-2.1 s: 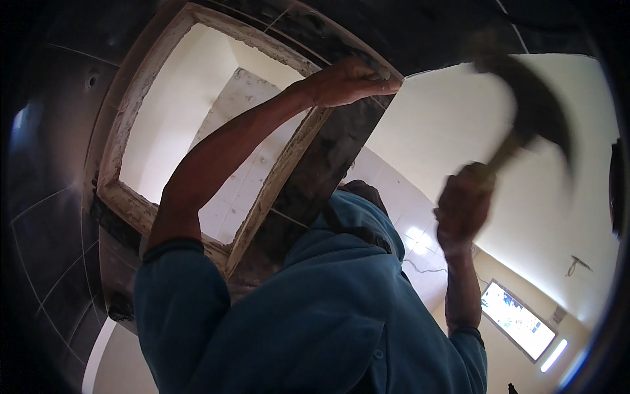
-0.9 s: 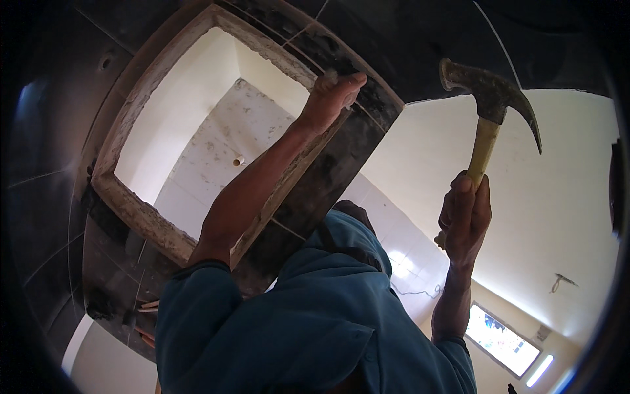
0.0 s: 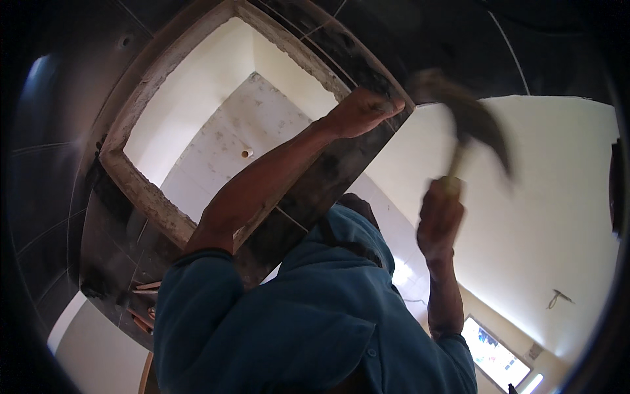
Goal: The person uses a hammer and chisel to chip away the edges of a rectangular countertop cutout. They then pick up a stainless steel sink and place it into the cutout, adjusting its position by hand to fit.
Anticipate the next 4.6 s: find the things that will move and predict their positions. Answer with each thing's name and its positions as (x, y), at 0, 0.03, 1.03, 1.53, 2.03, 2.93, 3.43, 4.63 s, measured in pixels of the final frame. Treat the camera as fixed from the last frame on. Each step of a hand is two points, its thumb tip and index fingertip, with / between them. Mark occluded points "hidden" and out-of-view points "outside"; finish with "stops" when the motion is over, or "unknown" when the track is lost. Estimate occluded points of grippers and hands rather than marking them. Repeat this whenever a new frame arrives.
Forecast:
claw hammer with yellow handle: (460, 150) (421, 138) (412, 103) (267, 163) (259, 193) (237, 207) (261, 230) (269, 218)
thin steel chisel: (386, 105) (381, 106) (158, 168) (181, 301) (184, 273) (205, 260) (198, 252) (210, 254)
left hand: (396, 111)/(390, 111) (397, 109)/(394, 107) (188, 182)/(201, 178) (164, 298)/(185, 299) (192, 265)/(204, 281) (220, 267)/(223, 272) (218, 259)/(223, 264) (222, 254)/(227, 267)
right hand: (428, 183)/(429, 183) (423, 180)/(425, 181) (399, 140)/(393, 140) (298, 209)/(305, 204) (286, 238)/(295, 230) (280, 256)/(282, 239) (293, 264)/(298, 257) (297, 261)/(302, 244)

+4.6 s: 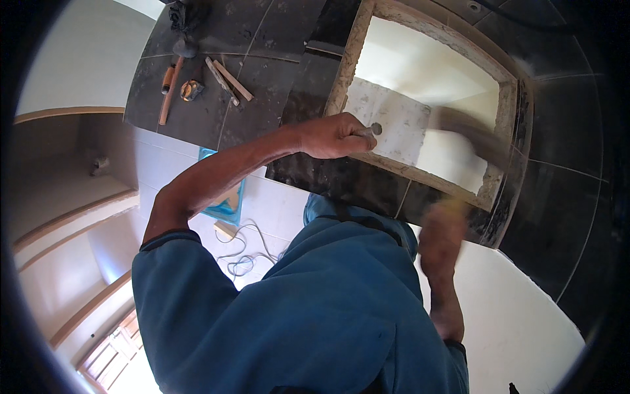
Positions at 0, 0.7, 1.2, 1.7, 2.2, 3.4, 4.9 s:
claw hammer with yellow handle: (463, 179) (452, 167) (454, 167) (434, 150) (412, 161) (473, 207) (524, 232)
thin steel chisel: (362, 132) (355, 105) (343, 106) (355, 119) (346, 126) (292, 154) (491, 141)
left hand: (371, 145)/(348, 153) (363, 119)/(345, 131) (361, 115)/(338, 125) (368, 129)/(346, 141) (361, 136)/(338, 143) (311, 157)/(317, 147) (500, 147)/(490, 146)
right hand: (437, 217)/(439, 214) (431, 202)/(429, 206) (440, 201)/(430, 212) (424, 195)/(422, 193) (410, 202)/(416, 202) (451, 225)/(448, 233) (511, 248)/(502, 253)

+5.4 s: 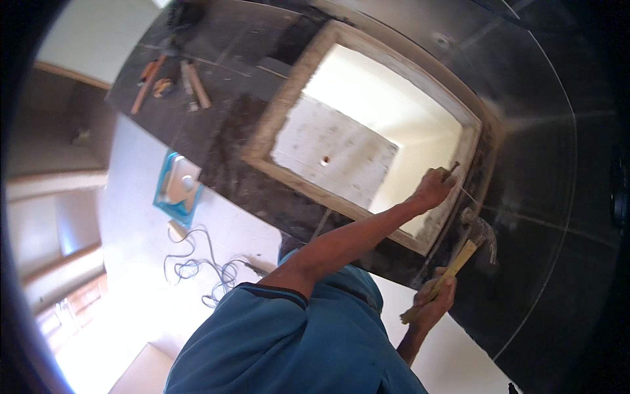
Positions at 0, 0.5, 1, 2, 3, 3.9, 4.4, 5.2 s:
claw hammer with yellow handle: (464, 255) (188, 88) (203, 64) hidden (209, 78) stops
thin steel chisel: (446, 175) (175, 127) (190, 117) hidden hidden (181, 110) stops
stainless steel sink with blue film: (179, 187) (179, 187) (179, 187) (179, 187) (117, 203) (375, 135) (372, 131) (367, 136)
left hand: (450, 177)/(446, 172) (175, 92)/(184, 94) (184, 106)/(183, 111) (175, 226)/(175, 229) (104, 267)/(106, 264) (307, 103)/(282, 80) (302, 101)/(282, 77) (298, 116)/(289, 83)
right hand: (451, 277)/(440, 271) (215, 120)/(230, 119) (210, 77)/(224, 72) (188, 176)/(192, 168) (126, 209)/(131, 184) (434, 205)/(458, 210) (431, 201)/(451, 206) (428, 200)/(455, 203)

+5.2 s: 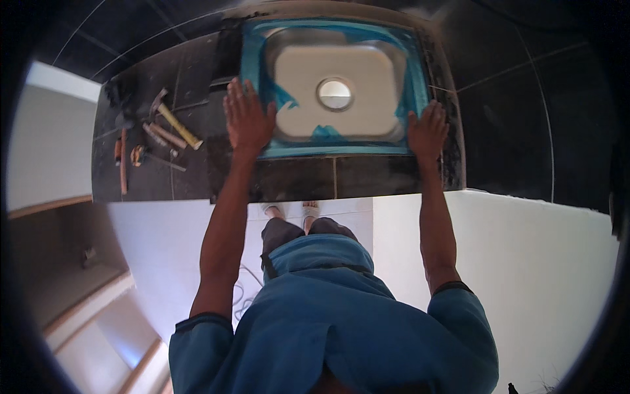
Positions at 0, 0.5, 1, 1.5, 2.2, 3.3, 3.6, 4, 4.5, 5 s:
left hand: (269, 103)/(246, 81) (271, 126)/(256, 103) (299, 158)/(286, 142) (280, 109)/(263, 89) (268, 93)/(250, 67) (242, 156)/(239, 135) (236, 165)/(234, 147) (236, 179)/(230, 160) (233, 166)/(231, 157) (339, 158)/(333, 135)
right hand: (413, 114)/(436, 103) (400, 155)/(425, 145) (443, 123)/(467, 117) (429, 92)/(449, 87) (408, 63)/(430, 52) (432, 154)/(441, 137) (429, 162)/(438, 149) (432, 171)/(437, 159) (435, 157)/(436, 155) (432, 157)/(433, 157)

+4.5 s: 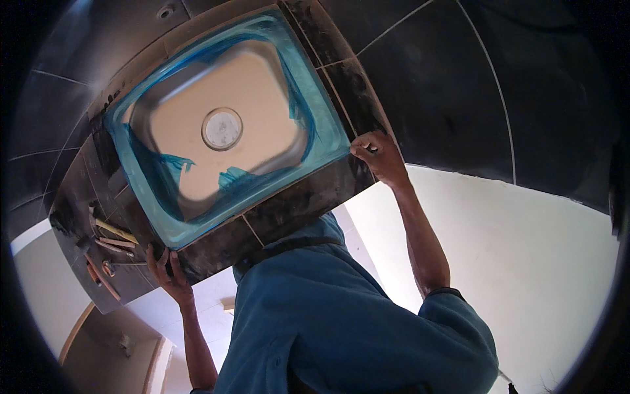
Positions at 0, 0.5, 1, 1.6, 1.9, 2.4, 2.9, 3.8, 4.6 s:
left hand: (173, 259)/(167, 251) (245, 219)/(228, 199) (321, 167)/(295, 153) (319, 166)/(292, 153) (317, 168)/(292, 152) (317, 171)/(297, 150) (205, 245)/(176, 248) (200, 248)/(171, 249) unknown
right hand: (354, 150)/(355, 145) (351, 150)/(353, 146) (364, 141)/(359, 135) (361, 167)/(352, 154) (381, 161)/(377, 149) (359, 165)/(351, 149) (345, 158)/(348, 135) (187, 179)/(181, 165) (114, 134)/(110, 115)

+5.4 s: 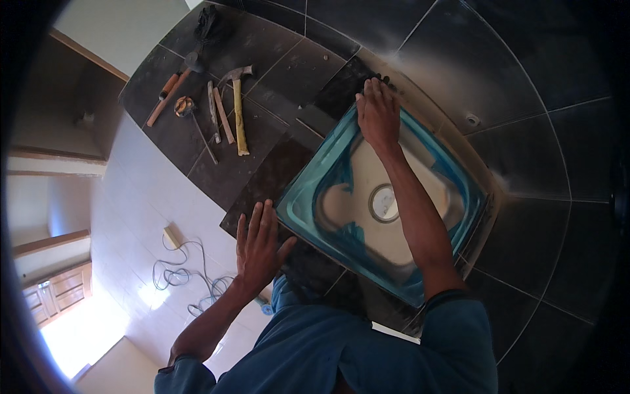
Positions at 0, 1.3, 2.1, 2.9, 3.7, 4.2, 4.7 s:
left hand: (292, 242)/(273, 211) (279, 240)/(274, 214) (279, 228)/(269, 206) (283, 225)/(268, 205) (310, 244)/(315, 219) (332, 256)/(336, 232) (340, 257)/(344, 240)
right hand: (359, 97)/(370, 82) (304, 232)/(304, 217) (342, 207)/(360, 185) (355, 256)/(362, 237) (379, 273)/(378, 259) (378, 283)/(383, 265) (382, 282)/(389, 263)

